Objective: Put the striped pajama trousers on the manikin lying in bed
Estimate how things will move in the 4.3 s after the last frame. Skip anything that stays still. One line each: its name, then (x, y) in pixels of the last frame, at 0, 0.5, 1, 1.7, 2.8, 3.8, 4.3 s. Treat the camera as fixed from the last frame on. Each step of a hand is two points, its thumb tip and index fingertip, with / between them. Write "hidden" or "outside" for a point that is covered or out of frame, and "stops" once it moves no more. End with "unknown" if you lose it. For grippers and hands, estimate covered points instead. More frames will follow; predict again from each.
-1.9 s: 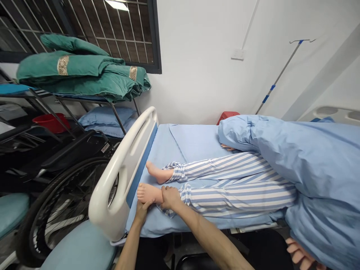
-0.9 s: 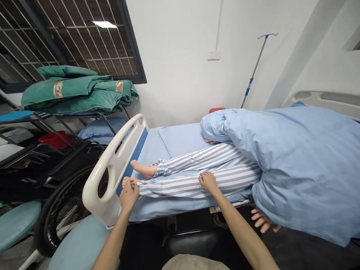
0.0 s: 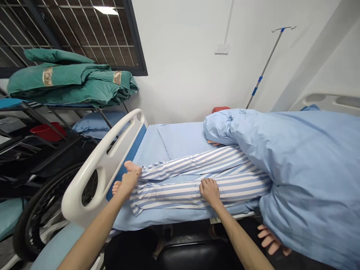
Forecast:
blue and white striped pajama trousers: (205, 178) (205, 177) (206, 177) (204, 176) (202, 175) (201, 175) (199, 174)
right hand: (202, 184)/(201, 184) (202, 184)/(202, 184) (202, 184)/(201, 184) (203, 184)/(201, 183) (147, 162)/(148, 167) (150, 164)/(151, 169) (151, 160)/(151, 167)

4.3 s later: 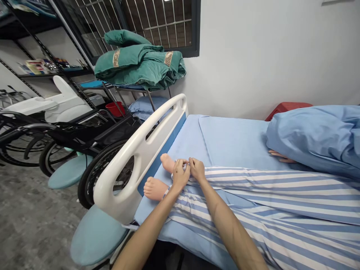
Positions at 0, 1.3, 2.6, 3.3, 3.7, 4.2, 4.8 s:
blue and white striped pajama trousers: (262, 205) (272, 215) (274, 214) (280, 215) (275, 215) (277, 218) (282, 218)
left hand: (186, 164)/(189, 164) (198, 158)/(199, 164) (203, 158)/(205, 165) (210, 154)/(211, 162) (211, 155)/(213, 163) (213, 157)/(215, 163) (223, 154)/(226, 161)
right hand: (190, 158)/(189, 167) (202, 154)/(202, 164) (208, 156)/(205, 163) (216, 151)/(214, 161) (215, 152)/(211, 161) (218, 157)/(215, 162) (230, 151)/(227, 161)

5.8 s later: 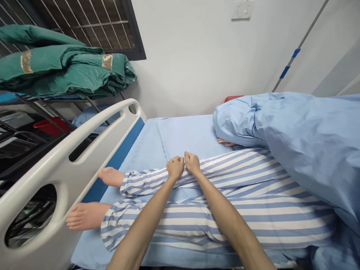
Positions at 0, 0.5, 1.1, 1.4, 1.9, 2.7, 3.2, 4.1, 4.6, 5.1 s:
blue and white striped pajama trousers: (225, 195) (221, 193) (220, 196) (222, 195) (211, 198) (211, 195) (206, 194) (207, 192) (207, 191) (208, 189)
left hand: (180, 158)/(181, 162) (186, 153)/(189, 160) (188, 156)/(190, 160) (193, 151)/(195, 157) (195, 152)/(197, 157) (205, 145)/(208, 151) (205, 149)/(209, 154) (214, 146)/(218, 152) (216, 146)/(219, 153) (222, 144)/(227, 150)
right hand: (185, 151)/(183, 161) (189, 147)/(188, 158) (194, 151)/(193, 159) (199, 146)/(197, 157) (198, 146)/(195, 157) (209, 145)/(210, 152) (209, 146)/(206, 153) (218, 142)/(219, 150) (220, 144)/(218, 151) (229, 139)/(230, 146)

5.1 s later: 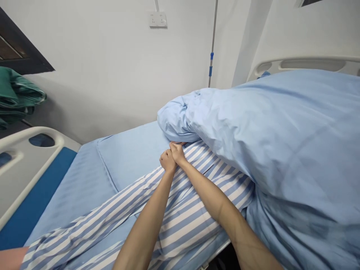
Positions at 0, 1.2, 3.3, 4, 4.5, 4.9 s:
blue and white striped pajama trousers: (160, 205) (163, 202) (150, 220) (155, 215) stops
left hand: (168, 150)/(174, 155) (178, 146)/(182, 152) unknown
right hand: (171, 143)/(173, 151) (178, 139)/(176, 144) (72, 208)/(78, 218) (76, 206)/(81, 216) (83, 197)/(91, 210) (83, 199)/(92, 209)

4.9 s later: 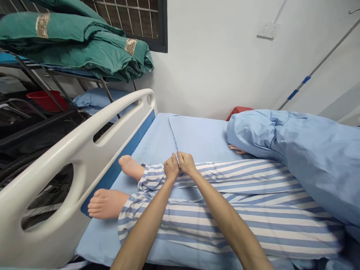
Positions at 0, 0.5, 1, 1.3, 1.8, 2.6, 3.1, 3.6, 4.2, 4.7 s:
blue and white striped pajama trousers: (229, 197) (232, 197) (235, 197) (236, 197) (237, 197) (239, 199) (237, 201) (236, 201) (231, 199) (223, 197)
left hand: (174, 154)/(179, 164) (181, 152)/(185, 161) (186, 153)/(188, 163) (191, 153)/(195, 162) (192, 153)/(195, 162) (201, 153)/(204, 163) (206, 151)/(209, 160) (207, 153)/(210, 162) (214, 152)/(217, 161) (216, 153)/(217, 162)
right hand: (178, 153)/(180, 163) (187, 150)/(185, 161) (192, 152)/(193, 162) (195, 150)/(193, 160) (199, 153)/(198, 163) (206, 151)/(203, 162) (211, 149)/(208, 159) (211, 152)/(207, 160) (219, 148)/(214, 158) (219, 151)/(215, 159)

